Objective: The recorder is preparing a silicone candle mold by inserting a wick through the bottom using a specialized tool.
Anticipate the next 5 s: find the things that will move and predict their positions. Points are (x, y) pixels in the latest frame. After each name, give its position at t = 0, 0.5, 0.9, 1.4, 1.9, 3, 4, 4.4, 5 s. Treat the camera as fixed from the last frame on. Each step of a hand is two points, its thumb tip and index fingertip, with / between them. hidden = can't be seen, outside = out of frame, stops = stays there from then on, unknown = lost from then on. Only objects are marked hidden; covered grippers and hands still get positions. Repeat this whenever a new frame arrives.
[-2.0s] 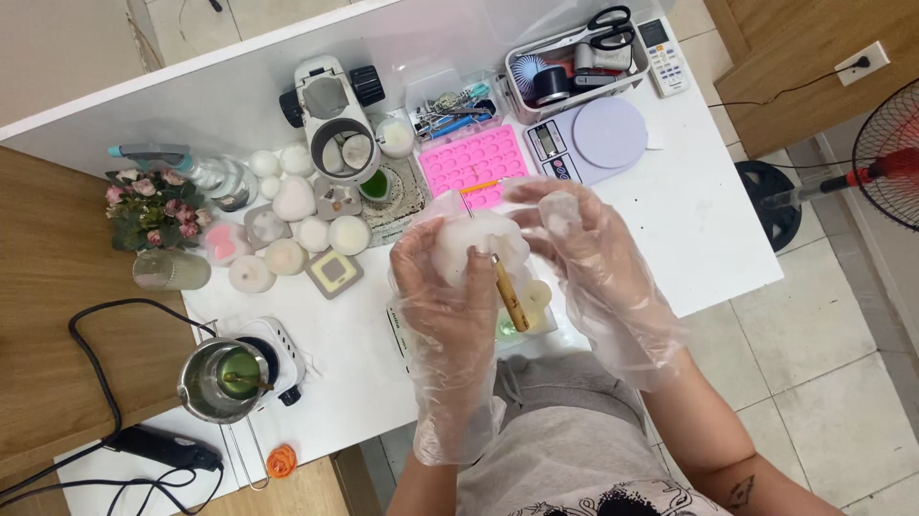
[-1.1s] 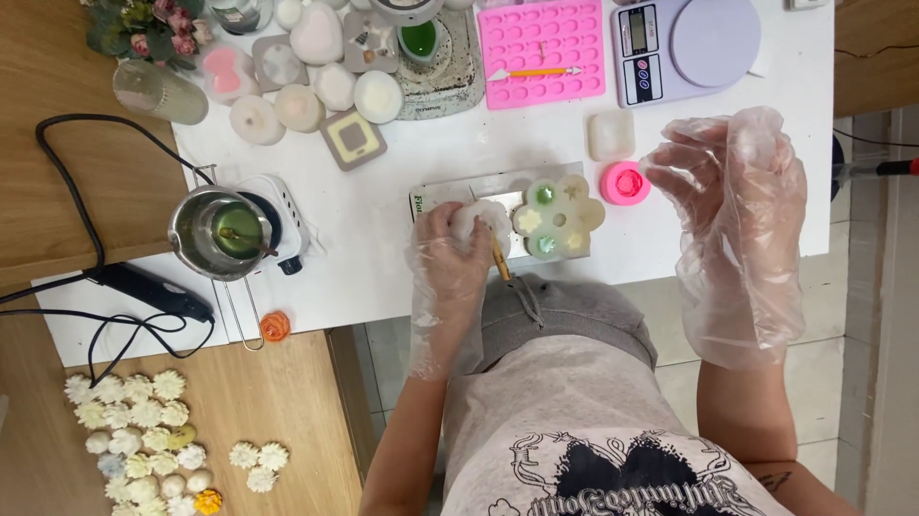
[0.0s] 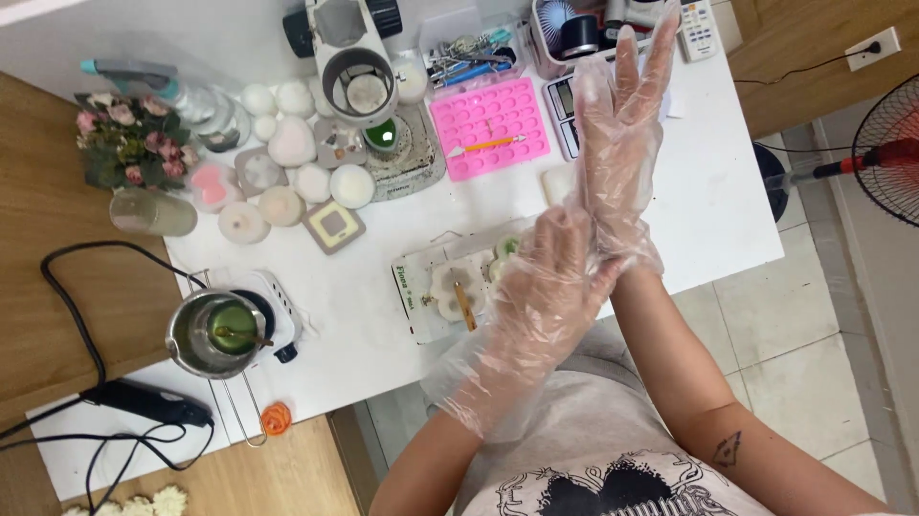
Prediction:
translucent white silicone candle mold: (458, 291) (458, 291) (458, 291) (458, 291) (458, 291) (458, 291) (461, 299) (447, 308) (416, 321)
wooden-handled wick needle: (464, 304) (464, 304) (464, 304) (464, 304) (464, 304) (464, 304) (470, 319) (456, 329) (423, 336)
left hand: (624, 263)/(581, 209) (606, 247)/(605, 243) (600, 230)/(573, 176) (391, 136)/(382, 112) (435, 145)/(324, 126) (392, 248)/(387, 243) (471, 325)/(446, 313) (452, 336)/(430, 315) (421, 343)/(401, 326)
right hand: (582, 108)/(664, 46) (674, 65)/(645, 61) (686, 73)/(678, 34) (426, 316)/(441, 259) (409, 335)/(424, 325) (514, 273)/(525, 278) (453, 229)/(460, 225) (463, 186)/(471, 178) (427, 237)/(441, 220)

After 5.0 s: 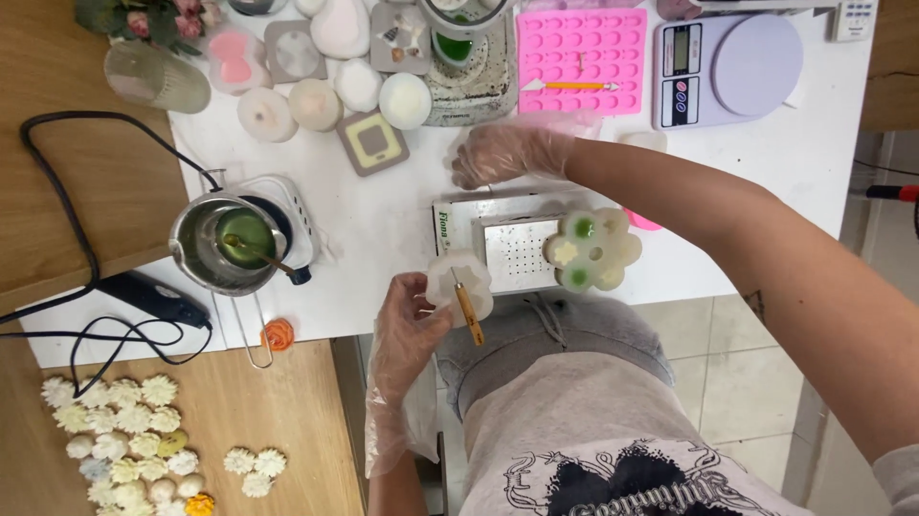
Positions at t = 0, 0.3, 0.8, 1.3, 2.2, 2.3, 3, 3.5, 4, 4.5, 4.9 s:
translucent white silicone candle mold: (459, 288) (456, 282) (500, 267) (590, 311) (605, 325) (601, 301) (698, 304) (695, 292) (681, 303) (708, 286) (669, 302)
wooden-handled wick needle: (468, 310) (465, 306) (506, 303) (624, 380) (641, 394) (632, 368) (743, 385) (737, 375) (708, 360) (713, 396) (743, 395)
thin pinkish candle wick: (480, 188) (471, 165) (534, 167) (557, 243) (626, 236) (633, 237) (695, 245) (726, 249) hidden hidden hidden
left hand: (453, 306)/(430, 280) (447, 305)/(424, 274) (490, 296)/(466, 242) (561, 316)/(472, 187) (588, 333)/(535, 206) (580, 314)/(544, 191) (638, 309)/(573, 150) (632, 291)/(652, 169) (663, 298)/(670, 223) (680, 317)/(719, 283) (637, 315)/(617, 258)
right hand: (465, 177)/(484, 160) (478, 160)/(491, 155) (533, 157)/(530, 160) (575, 244)/(555, 220) (663, 248)/(652, 218) (662, 245)/(648, 217) (715, 219)/(719, 190) (717, 222)/(732, 185) (751, 278)/(774, 216) (750, 226)/(754, 206) (792, 267)/(889, 112)

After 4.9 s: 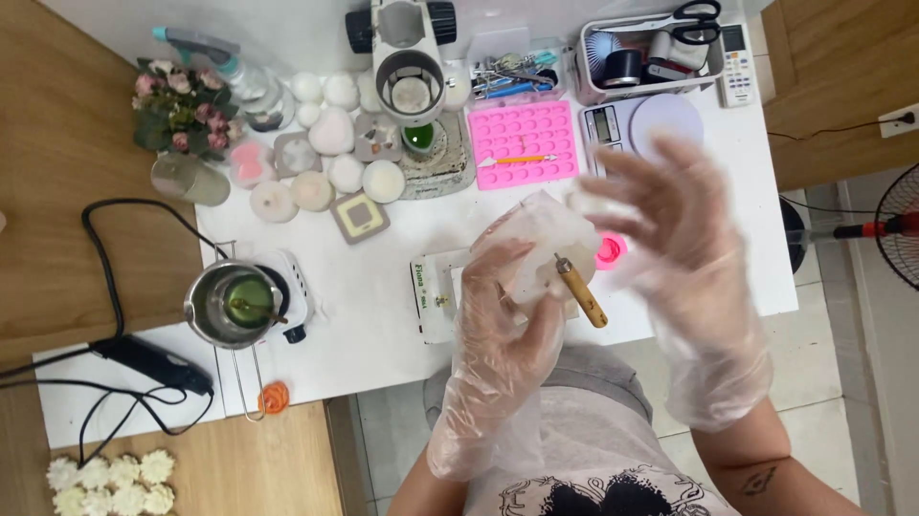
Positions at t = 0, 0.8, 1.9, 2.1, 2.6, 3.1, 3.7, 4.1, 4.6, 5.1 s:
translucent white silicone candle mold: (550, 255) (599, 267) (547, 238) (550, 251) (551, 259) (576, 264) (590, 279) (597, 275) (541, 254) (522, 256)
wooden-handled wick needle: (579, 290) (591, 269) (593, 264) (568, 250) (581, 306) (614, 308) (635, 322) (637, 321) (595, 281) (573, 265)
thin pinkish candle wick: hidden hidden hidden hidden hidden (537, 272) (538, 301) (573, 277) (545, 271) (515, 264)
left hand: (560, 294)/(528, 242) (609, 278)/(521, 175) (560, 267)/(521, 172) (589, 275)/(526, 183) (558, 288)/(540, 191) (483, 246)/(565, 192) (557, 248)/(589, 203) (584, 293)/(589, 202) (566, 287)/(515, 180) (537, 290)/(490, 180)
right hand: (635, 226)/(671, 123) (596, 304)/(645, 219) (587, 285)/(621, 240) (657, 235)/(653, 204) (595, 255)/(581, 222) (610, 227)/(601, 201) (621, 256)/(607, 236) (636, 264)/(627, 240) (659, 248)/(665, 190) (555, 290)/(581, 238)

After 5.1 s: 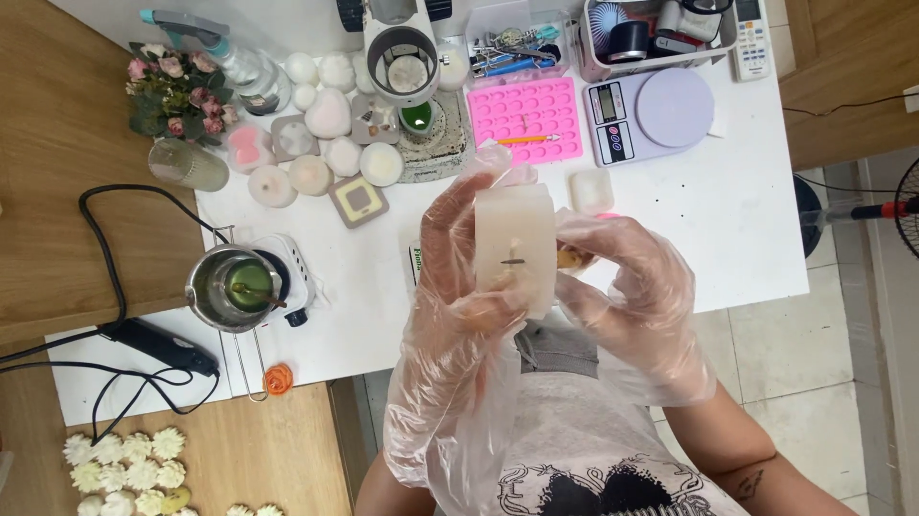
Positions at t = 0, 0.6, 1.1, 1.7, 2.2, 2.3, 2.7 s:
translucent white silicone candle mold: (515, 249) (537, 240) (558, 262) (576, 275) (590, 285) (589, 286) (600, 299)
wooden-handled wick needle: (570, 258) (633, 270) (645, 281) (657, 304) (676, 355) (675, 359) (693, 371)
thin pinkish candle wick: (508, 258) (523, 254) (543, 287) (552, 282) (574, 293) (576, 291) (585, 302)
left hand: (530, 285)/(482, 170) (543, 281)/(516, 135) (518, 291)/(529, 159) (540, 285)/(537, 172) (574, 450)/(554, 296) outside/(559, 392) outside/(575, 433)
right hand: (552, 283)/(578, 230) (640, 264)/(628, 257) (675, 283)/(648, 250) (701, 323)/(645, 290) (692, 383)/(690, 337) (667, 365)/(665, 340) (643, 345)/(643, 326)

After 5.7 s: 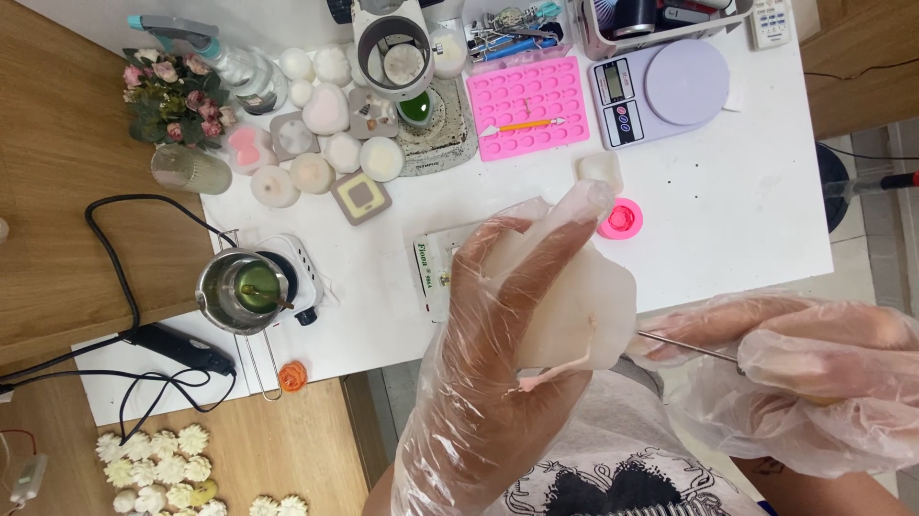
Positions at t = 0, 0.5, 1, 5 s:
wooden-handled wick needle: hidden (744, 371) (749, 375) (823, 349)
thin pinkish candle wick: hidden (552, 360) (552, 340) (720, 350)

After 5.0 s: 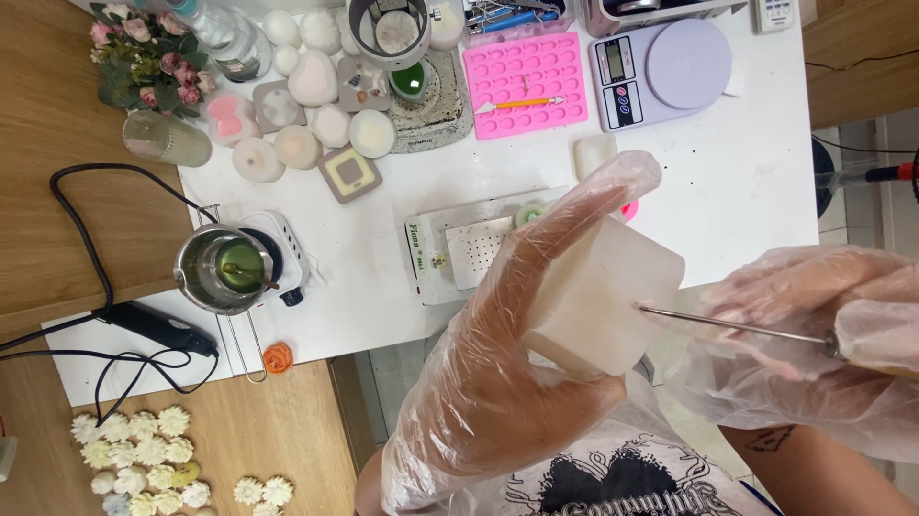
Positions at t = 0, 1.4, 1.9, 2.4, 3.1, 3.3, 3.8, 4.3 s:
translucent white silicone candle mold: (603, 297) (595, 297) (584, 285) (591, 286) (613, 300) (610, 301) (611, 298) (586, 288)
wooden-handled wick needle: (833, 343) (801, 351) (720, 318) (733, 285) (766, 198) (768, 197) (785, 201) outside
thin pinkish candle wick: (725, 341) (723, 270) (679, 251) (674, 248) (663, 241) (664, 244) (671, 238) (809, 176)
left hand: (612, 382)/(600, 198) (612, 360)/(614, 192) (613, 341)/(596, 189) (614, 346)/(616, 196) (650, 364)/(635, 236) (647, 361)/(635, 233) (649, 355)/(633, 225) (617, 327)/(600, 211)
right hand: (808, 346)/(865, 314) (767, 353)/(762, 332) (749, 318)/(786, 340) unknown

